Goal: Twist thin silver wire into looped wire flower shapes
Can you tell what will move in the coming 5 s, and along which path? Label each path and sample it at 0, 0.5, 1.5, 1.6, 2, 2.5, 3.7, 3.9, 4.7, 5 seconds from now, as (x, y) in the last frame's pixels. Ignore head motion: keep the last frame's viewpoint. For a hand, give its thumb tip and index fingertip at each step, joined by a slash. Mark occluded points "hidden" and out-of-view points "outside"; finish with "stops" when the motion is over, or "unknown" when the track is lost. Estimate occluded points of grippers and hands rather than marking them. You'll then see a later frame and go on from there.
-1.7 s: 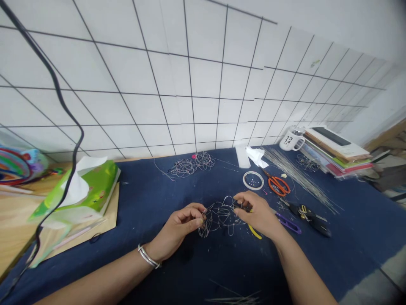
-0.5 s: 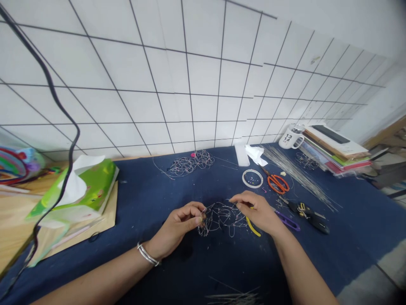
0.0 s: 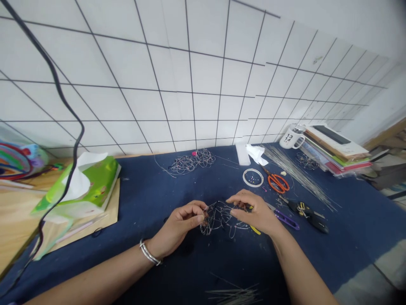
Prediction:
left hand: (204, 217)/(204, 220) (204, 217)/(204, 222) (206, 221)/(205, 224) (205, 221)/(205, 224) (206, 223)/(205, 226) (206, 228)/(206, 230) (205, 224)/(205, 226) (205, 223)/(205, 225) (203, 216)/(203, 221) (202, 214)/(203, 220)
right hand: (234, 210)/(229, 203) (234, 208)/(230, 206) (232, 212)/(229, 206) (230, 217)/(228, 208) (233, 205)/(231, 205) (236, 201)/(238, 203) (239, 212)/(232, 195) (239, 212)/(232, 195) (240, 204)/(239, 203) (237, 206)/(235, 205)

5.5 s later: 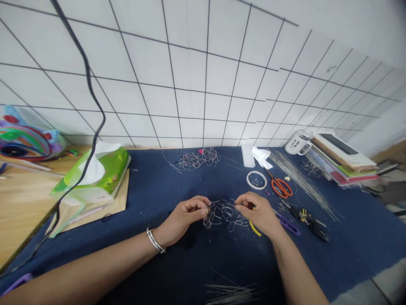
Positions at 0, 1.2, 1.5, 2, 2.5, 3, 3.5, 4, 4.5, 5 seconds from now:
looped silver wire flower piece: (225, 213) (259, 203) (255, 198) (250, 196) (251, 197) (252, 198) (251, 192) stops
left hand: (208, 211)/(207, 215) (254, 194)/(251, 197) (248, 186)/(244, 190) (245, 184)/(242, 189) (244, 185)/(240, 190) (246, 187)/(242, 191) (242, 179)/(238, 185) (241, 178)/(236, 184) (238, 176)/(233, 182) (238, 177)/(234, 182)
right hand: (240, 207)/(237, 206) (276, 192)/(272, 194) (274, 189)/(270, 191) (269, 190)/(264, 189) (271, 188)/(268, 187) (273, 187)/(269, 189) (276, 188)/(273, 186) stops

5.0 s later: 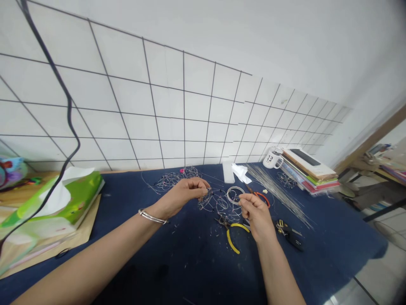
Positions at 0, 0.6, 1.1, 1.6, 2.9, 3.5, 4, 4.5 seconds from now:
looped silver wire flower piece: (219, 202) (218, 206) (219, 205) (219, 205) (220, 210) (221, 211) (223, 211) (225, 211)
left hand: (207, 191)/(203, 197) (208, 194)/(203, 200) (208, 193)/(202, 199) (207, 192)/(202, 199) (217, 201)/(216, 206) (217, 203)/(217, 207) (217, 204)/(219, 206) (219, 207)/(223, 208)
right hand: (243, 200)/(241, 197) (242, 202)/(240, 200) (242, 203)/(238, 199) (241, 204)/(238, 199) (230, 208)/(226, 206) (231, 209)/(229, 206) (232, 209)/(229, 208) (228, 210)/(226, 208)

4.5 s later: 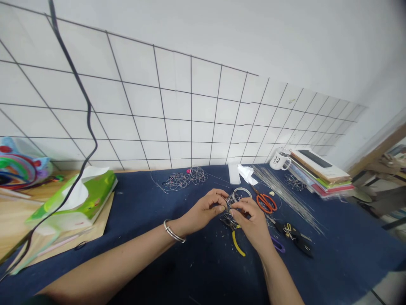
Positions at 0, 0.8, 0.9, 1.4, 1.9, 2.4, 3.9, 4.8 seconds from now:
looped silver wire flower piece: (230, 212) (229, 209) (228, 209) (228, 211) (229, 214) (227, 208) (223, 213) (219, 209)
left hand: (224, 208)/(228, 209) (224, 215)/(222, 209) (224, 215)/(221, 208) (220, 208)/(222, 205) (222, 211)/(226, 211) (216, 196)/(215, 200) (215, 204)/(221, 205) (204, 195)/(215, 197)
right hand: (233, 211)/(231, 209) (236, 209)/(236, 214) (236, 209)/(236, 214) (236, 208)/(237, 214) (235, 208)/(232, 211) (242, 207)/(238, 199) (227, 213)/(227, 205) (231, 212)/(228, 207)

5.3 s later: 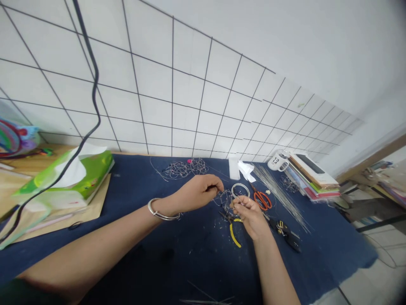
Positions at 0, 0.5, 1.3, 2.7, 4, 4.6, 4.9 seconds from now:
right hand: (236, 206)/(235, 203) (241, 198)/(236, 200) (242, 198)/(238, 198) (238, 202)/(236, 200) (240, 207)/(238, 198) stops

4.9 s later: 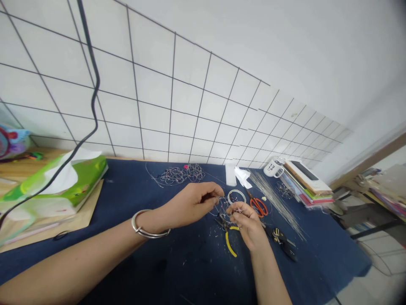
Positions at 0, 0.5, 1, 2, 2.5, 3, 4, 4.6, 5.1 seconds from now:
left hand: (217, 200)/(223, 199) (215, 199)/(222, 198) (214, 199)/(221, 198) (216, 202)/(222, 203) (215, 201)/(222, 202) (215, 201)/(222, 202) (211, 191)/(218, 190) stops
right hand: (235, 214)/(233, 208) (239, 212)/(235, 207) (246, 204)/(236, 206) (244, 204)/(236, 206) (243, 204)/(236, 205) (243, 205)/(238, 205) (241, 208)/(238, 206) (241, 207)/(238, 205) (243, 206)/(242, 204)

